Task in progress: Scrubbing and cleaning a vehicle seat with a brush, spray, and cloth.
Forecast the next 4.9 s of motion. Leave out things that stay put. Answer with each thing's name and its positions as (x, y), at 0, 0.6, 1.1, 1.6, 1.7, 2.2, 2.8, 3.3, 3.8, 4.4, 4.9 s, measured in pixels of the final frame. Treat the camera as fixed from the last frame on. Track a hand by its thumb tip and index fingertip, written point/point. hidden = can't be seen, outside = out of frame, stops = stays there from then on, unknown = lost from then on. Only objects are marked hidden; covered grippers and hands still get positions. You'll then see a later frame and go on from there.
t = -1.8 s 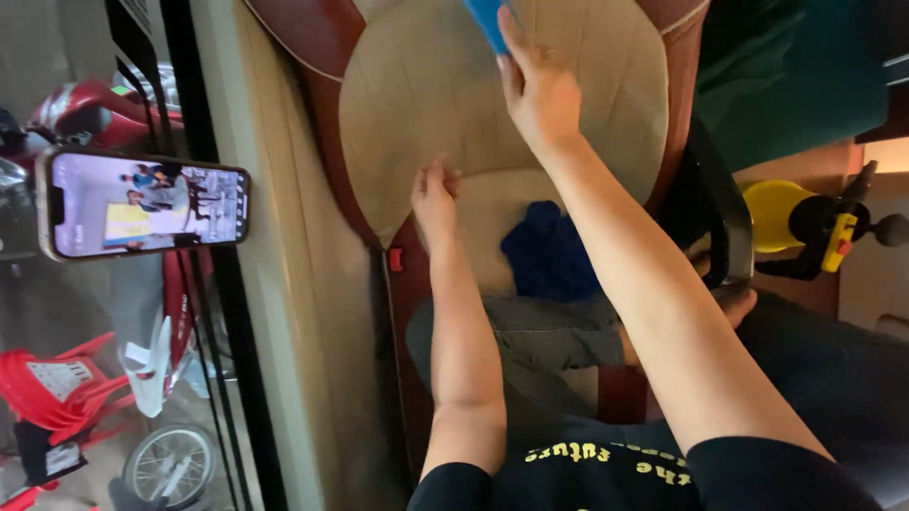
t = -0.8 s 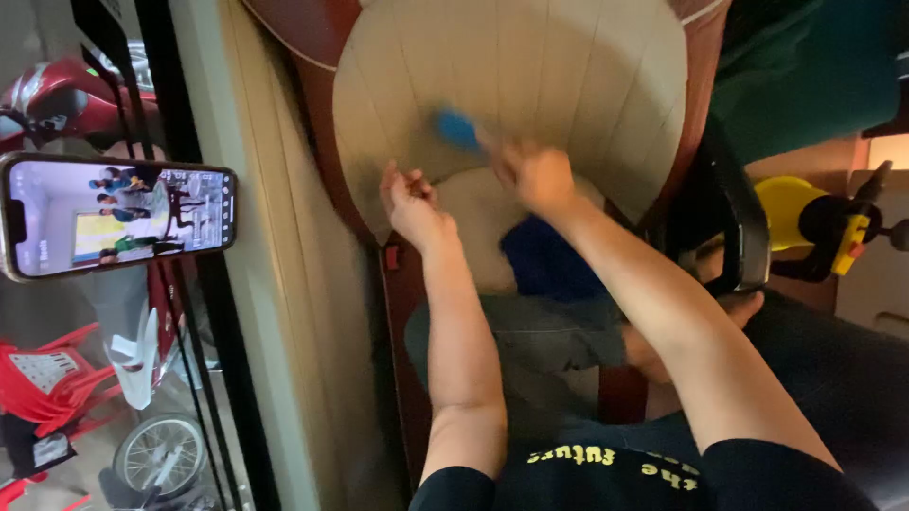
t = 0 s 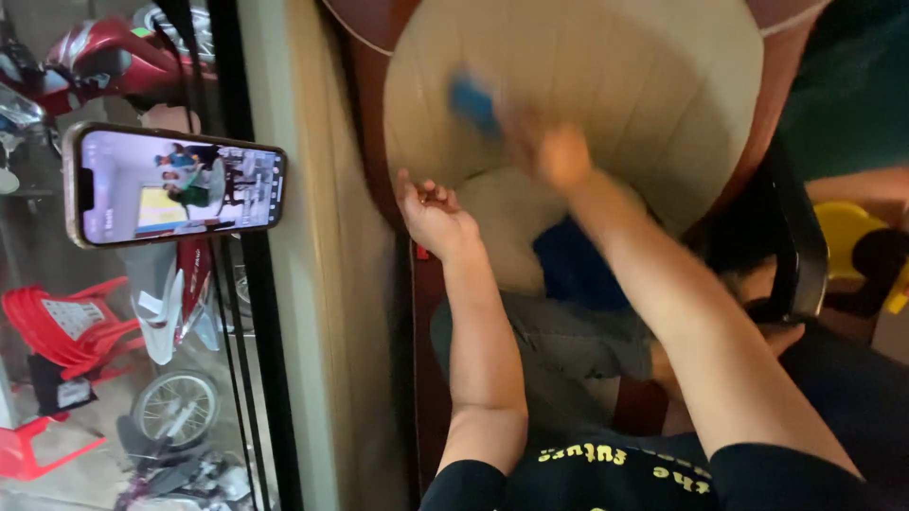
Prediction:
blue scrub brush with red handle: (480, 108) (467, 165) (433, 171) (421, 164) (461, 197) (538, 132) (589, 127) (708, 207) (732, 44) (696, 31) outside
left hand: (401, 182)/(399, 167) (366, 227)/(379, 190) (341, 241)/(355, 207) (347, 226)/(370, 208) (361, 203)/(385, 192) (440, 206)/(419, 202) (427, 184)/(395, 187) (490, 208)/(487, 178) (459, 185)/(461, 155) (464, 187)/(464, 150) (463, 182)/(463, 129)
right hand: (524, 135)/(512, 112) (500, 176)/(485, 154) (466, 190)/(451, 166) (460, 184)/(442, 162) (486, 211)/(456, 197) (548, 175)/(553, 128) (581, 182)/(598, 133) (681, 233)/(736, 208) (691, 98)/(758, 55) (658, 93)/(712, 55) (640, 34)/outside

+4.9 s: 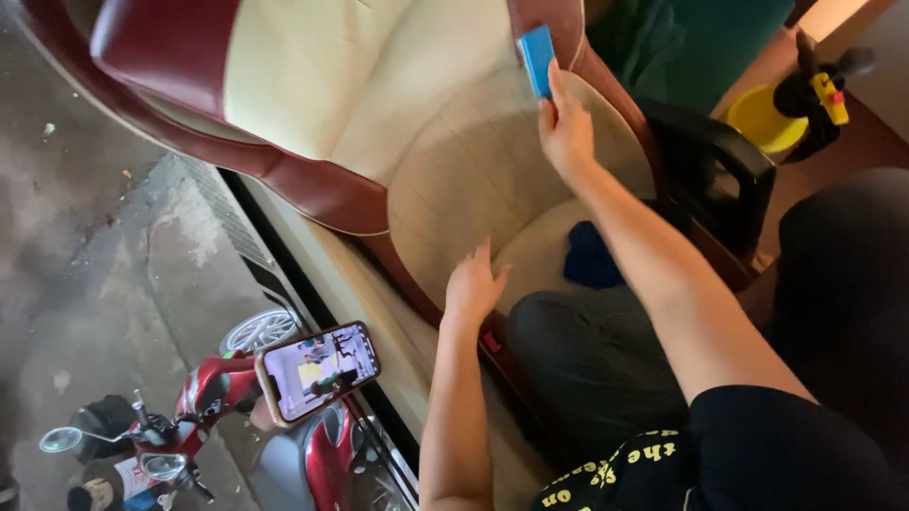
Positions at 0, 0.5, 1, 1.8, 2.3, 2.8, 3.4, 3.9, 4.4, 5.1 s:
blue scrub brush with red handle: (541, 68) outside (382, 75) outside (360, 128) (327, 158) (350, 209) (325, 176) (344, 153) (393, 105)
left hand: (508, 267)/(483, 237) (498, 251)/(471, 219) (483, 240)/(458, 210) (480, 234)/(455, 210) (461, 232)/(448, 211) (431, 229)/(437, 226) (424, 229)/(430, 226) (425, 228)/(430, 224) (445, 224)/(443, 223) (450, 223)/(448, 225)
right hand: (540, 115)/(550, 71) (495, 35)/outside (395, 88)/(387, 49) (481, 31)/(486, 21) (377, 155)/(360, 121) (365, 186)/(342, 160) (388, 214)/(357, 199) (367, 192)/(336, 172) (377, 179)/(359, 146) (435, 124)/(416, 106)

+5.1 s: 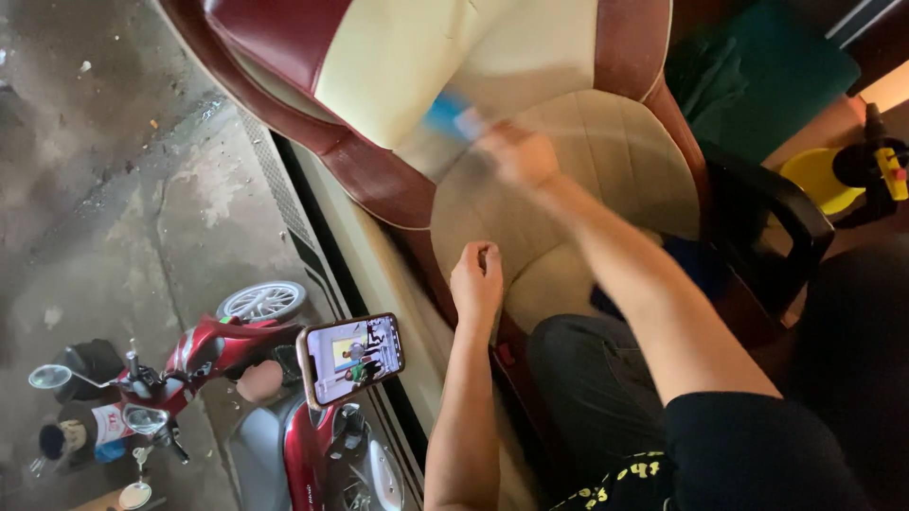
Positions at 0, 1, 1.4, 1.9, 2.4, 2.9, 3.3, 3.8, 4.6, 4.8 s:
blue scrub brush with red handle: (457, 119) (593, 101) (624, 33) (673, 36) (656, 142) (602, 120) (577, 23) outside (588, 69) (618, 166)
left hand: (494, 246)/(491, 247) (505, 233)/(501, 235) (508, 237)/(503, 238) (517, 242)/(509, 240) (564, 244)/(561, 237) (613, 146)/(622, 154) (566, 46)/(543, 68) (575, 7)/(545, 36) (575, 85)/(550, 101) (604, 178)/(586, 199)
right hand: (495, 144)/(481, 124) (593, 124)/(613, 85) (620, 64)/(643, 21) (665, 82)/(691, 36) (654, 179)/(684, 136) (712, 227)/(723, 148) (693, 217)/(676, 164) (664, 220)/(645, 178) (679, 213)/(659, 173) (712, 188)/(695, 142)

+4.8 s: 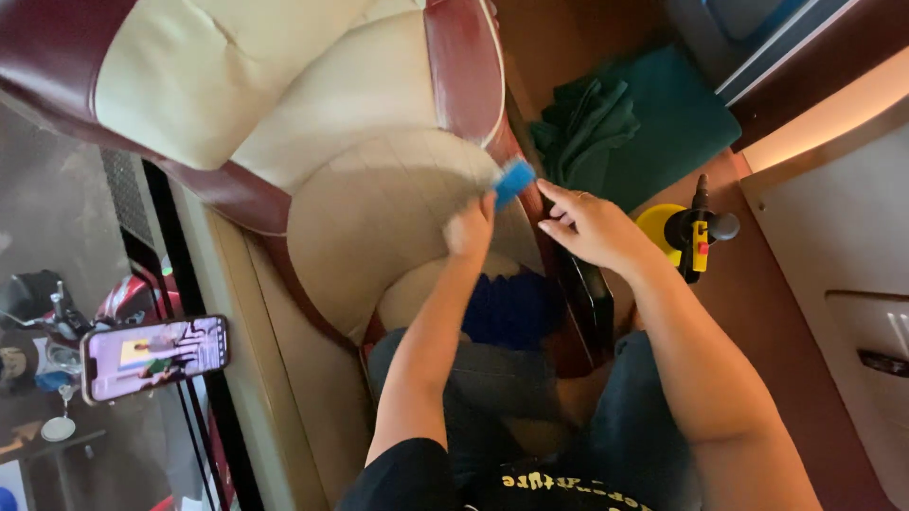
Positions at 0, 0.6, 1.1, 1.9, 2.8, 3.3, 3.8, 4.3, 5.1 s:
blue scrub brush with red handle: (508, 186) (502, 134) (494, 203) (295, 252) (324, 236) (359, 247) (361, 237) (363, 233) (343, 235)
dark blue cloth: (508, 309) (508, 309) (508, 309) (508, 309) (445, 255) (486, 287) (486, 212) (406, 129) (426, 224)
left hand: (492, 196)/(478, 212) (487, 145)/(474, 162) (479, 217)/(478, 238) (320, 273)/(323, 277) (345, 257)/(341, 267) (372, 268)/(366, 270) (372, 259)/(365, 266) (375, 256)/(372, 258) (358, 258)/(354, 262)
right hand: (541, 230)/(537, 183) (575, 267)/(570, 214) (549, 266)/(543, 217) (485, 334)/(476, 298) (429, 198)/(432, 186) (482, 276)/(473, 261) (499, 192)/(508, 174) (395, 77)/(402, 52) (435, 253)/(435, 227)

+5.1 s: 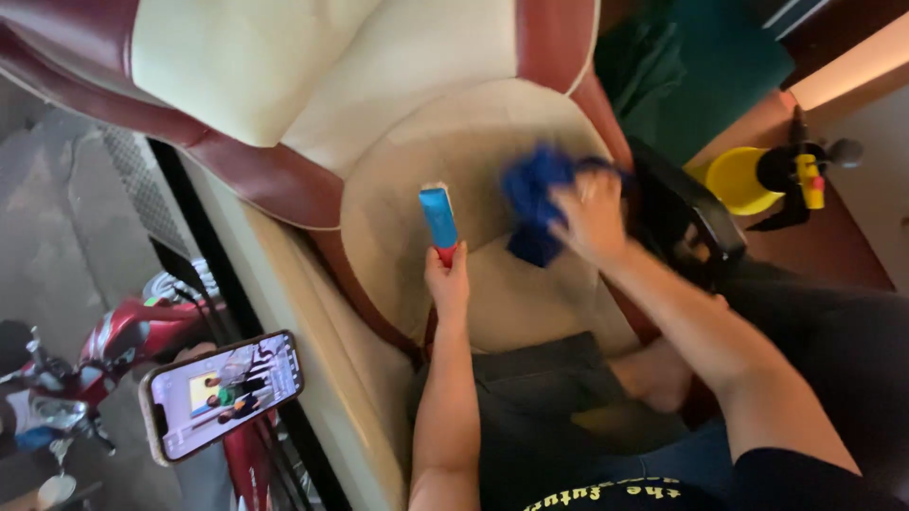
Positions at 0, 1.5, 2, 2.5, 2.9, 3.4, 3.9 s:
blue scrub brush with red handle: (440, 221) (342, 268) (346, 274) (363, 258) (370, 259) (414, 256) (426, 238)
dark blue cloth: (543, 196) (482, 239) (364, 115) (472, 244) (453, 180) (492, 277) (493, 291)
left hand: (462, 244)/(455, 250) (380, 262)/(378, 269) (381, 278)/(375, 279) (388, 267)/(384, 269) (397, 274)/(389, 273) (426, 275)/(412, 277) (445, 262)/(435, 269)
right hand: (553, 226)/(555, 197) (432, 312)/(422, 297) (353, 145)/(341, 105) (463, 286)/(458, 277) (428, 143)/(421, 110) (498, 288)/(503, 270) (756, 200)/(849, 168)

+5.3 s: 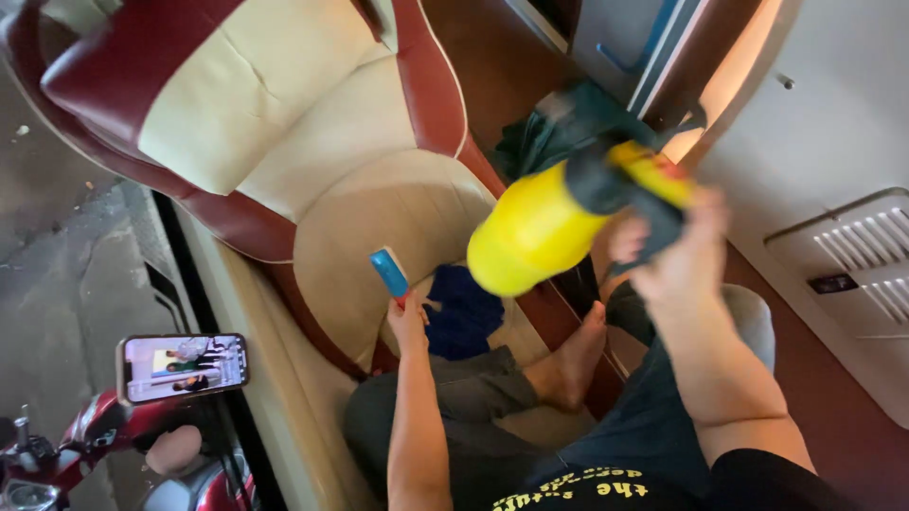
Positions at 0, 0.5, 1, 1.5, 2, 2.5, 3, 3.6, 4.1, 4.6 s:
blue scrub brush with red handle: (392, 277) (378, 279) (372, 279) (374, 276) (383, 270) (340, 270) (361, 265) (412, 251) (391, 177) (401, 220)
yellow pump sprayer: (561, 216) (501, 285) (496, 286) (569, 254) (709, 178) (652, 213) (644, 217) (620, 223) stops
left hand: (413, 289)/(411, 294) (404, 290)/(403, 297) (385, 295)/(396, 302) (390, 288)/(395, 291) (400, 284)/(407, 290) (359, 285)/(364, 285) (381, 283)/(388, 283) (424, 281)/(426, 274) (361, 289)/(373, 294) (334, 287)/(349, 290)
right hand: (714, 182)/(655, 183) (536, 263)/(527, 281) (536, 265)/(528, 289) (728, 214)/(639, 223) (813, 163)/(785, 174) (703, 193)/(678, 181) (654, 212)/(660, 207) (412, 284)/(412, 272) (395, 192)/(416, 182) (412, 227)/(429, 219)

